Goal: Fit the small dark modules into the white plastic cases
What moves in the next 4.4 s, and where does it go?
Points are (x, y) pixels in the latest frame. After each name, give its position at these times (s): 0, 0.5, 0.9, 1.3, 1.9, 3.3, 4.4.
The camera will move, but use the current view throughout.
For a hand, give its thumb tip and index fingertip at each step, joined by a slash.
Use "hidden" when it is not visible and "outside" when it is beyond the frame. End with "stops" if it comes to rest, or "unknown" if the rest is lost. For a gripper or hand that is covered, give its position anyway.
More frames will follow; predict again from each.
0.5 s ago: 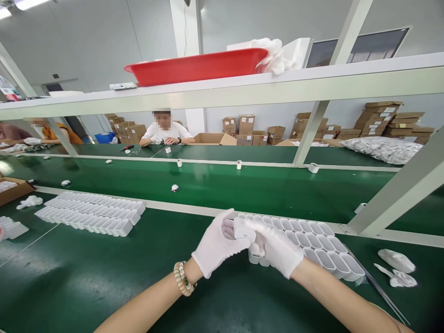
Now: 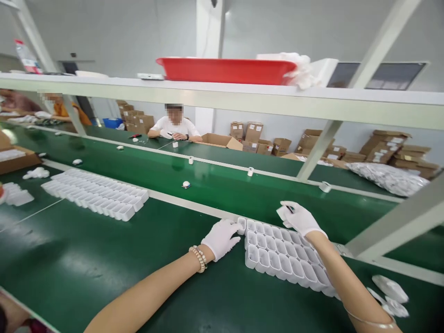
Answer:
white plastic case: (241, 225) (240, 236) (242, 237) (238, 232) (238, 235) (235, 239) (240, 256)
small dark module with white top: (186, 184) (186, 184) (186, 184) (195, 191) (247, 228) (243, 232) (251, 252)
left hand: (239, 240)/(243, 233) (245, 243)/(243, 245) (249, 251)/(247, 243) (246, 247)/(239, 232) (240, 247)/(243, 228) (240, 251)/(243, 234) (244, 263)/(247, 248)
right hand: (284, 213)/(281, 205) (261, 199)/(264, 196) (209, 193)/(209, 190) (205, 191)/(207, 190) (251, 242)/(247, 231) (248, 247)/(243, 236) (242, 259)/(241, 265)

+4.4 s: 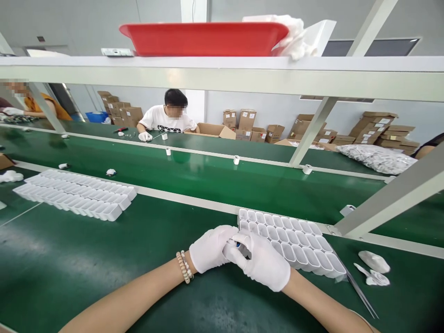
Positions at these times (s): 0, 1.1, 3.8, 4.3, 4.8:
white plastic case: (232, 247) (256, 212) (321, 203) (321, 203) hidden
small dark module with white top: (239, 246) (262, 209) hidden hidden hidden
white plastic case: (244, 247) (244, 247) (241, 248) (236, 254) (238, 254)
left hand: (237, 253)/(239, 238) (224, 233)/(232, 219) (241, 268)/(232, 259) (246, 283)/(233, 269) (248, 280)/(247, 263)
right hand: (235, 250)/(233, 256) (254, 212)/(251, 207) unknown

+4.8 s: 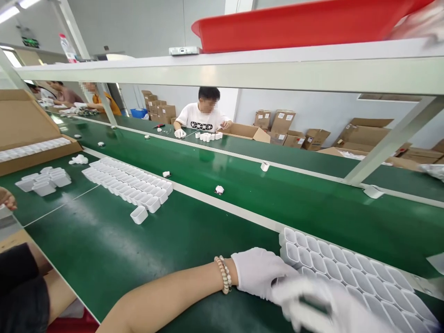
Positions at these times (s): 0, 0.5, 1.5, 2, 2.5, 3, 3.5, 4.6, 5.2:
white plastic case: (282, 281) (286, 281) (295, 269) (298, 273) (294, 273) (293, 269) (301, 261) (326, 222) (326, 222)
small dark module with white top: (219, 190) (227, 193) (393, 303) (391, 309) (358, 298) (332, 279) (341, 274) hidden hidden
white plastic case: (291, 253) hidden hidden hidden hidden hidden hidden (278, 259) (275, 249)
small dark module with white top: (166, 174) (166, 174) (166, 174) (166, 174) (166, 174) (166, 174) (166, 174) (246, 202) (304, 254)
left hand: (292, 316)/(290, 292) (291, 315)/(288, 296) (277, 270)/(296, 252) (268, 265)/(291, 275) (266, 266)/(284, 273) (281, 275)/(291, 253) (287, 263)/(291, 234) (284, 278)/(284, 254) (276, 259)/(281, 243)

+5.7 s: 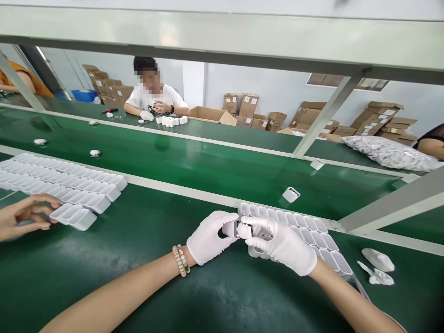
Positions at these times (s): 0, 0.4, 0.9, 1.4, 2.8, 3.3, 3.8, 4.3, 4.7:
white plastic case: (230, 228) (231, 229) (229, 232) (229, 232) (258, 282) (249, 247) (273, 220) (296, 200) (305, 203)
small dark module with white top: (243, 230) (244, 231) (242, 233) (242, 233) (268, 284) hidden hidden hidden hidden
left hand: (236, 237)/(239, 220) (238, 238)/(241, 222) (238, 241)/(241, 225) (237, 241)/(241, 228) (259, 296)/(259, 265) (244, 263)/(244, 234) (234, 250)/(237, 230) (229, 248)/(235, 232) (227, 247)/(234, 230)
right hand: (245, 241)/(238, 225) (245, 242)/(238, 225) (243, 243)/(235, 229) (244, 244)/(236, 226) (251, 306)/(224, 233) (244, 239)/(234, 238) (269, 204)/(253, 208) (291, 195)/(291, 194) (297, 194)/(299, 192)

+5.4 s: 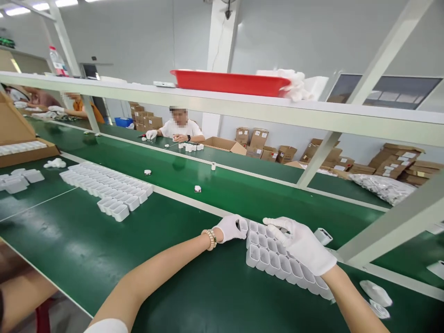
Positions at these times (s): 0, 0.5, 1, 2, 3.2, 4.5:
white plastic case: (242, 225) (237, 250) (235, 245) (231, 237) (229, 241) (228, 238)
small dark module with white top: (198, 189) (198, 189) (198, 191) (231, 215) (231, 226) (226, 220)
left hand: (245, 239)/(247, 234) (242, 266)/(241, 259) (244, 264)/(242, 257) (234, 249)/(238, 230) (236, 254)/(239, 238) (233, 251)/(234, 233)
right hand: (269, 229)/(264, 230) (209, 197)/(209, 192) (211, 199)/(211, 196) (243, 243)/(240, 229) (242, 254)/(236, 239) (233, 253)/(231, 233)

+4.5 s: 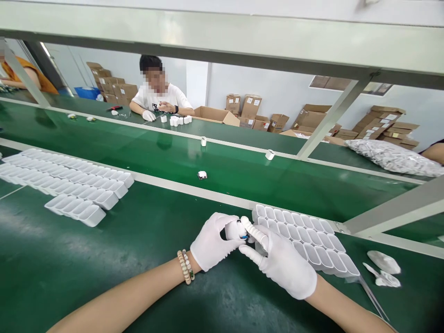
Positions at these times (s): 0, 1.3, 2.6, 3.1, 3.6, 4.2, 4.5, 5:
white plastic case: (234, 231) (253, 251) (290, 211) (314, 211) (341, 210) stops
small dark module with white top: (242, 231) (246, 246) (277, 206) hidden hidden hidden hidden hidden
white plastic case: (265, 248) (265, 248) (265, 248) (257, 246) (248, 251) (245, 244) stops
small dark module with white top: (202, 175) (202, 175) (202, 175) (202, 175) (271, 194) (271, 250) (268, 248) (265, 246)
left hand: (240, 243)/(239, 222) (244, 262)/(247, 236) (239, 242)/(240, 228) (254, 256)/(254, 261) (250, 252)/(247, 252) (248, 256)/(250, 237) (253, 263)/(255, 237) (252, 260)/(252, 232)
right hand: (242, 247)/(236, 223) (240, 239)/(225, 221) (264, 219)/(254, 208) (269, 193)/(268, 186) (261, 188)/(260, 183) (267, 257)/(257, 236) (263, 262)/(254, 240) (262, 265)/(256, 243)

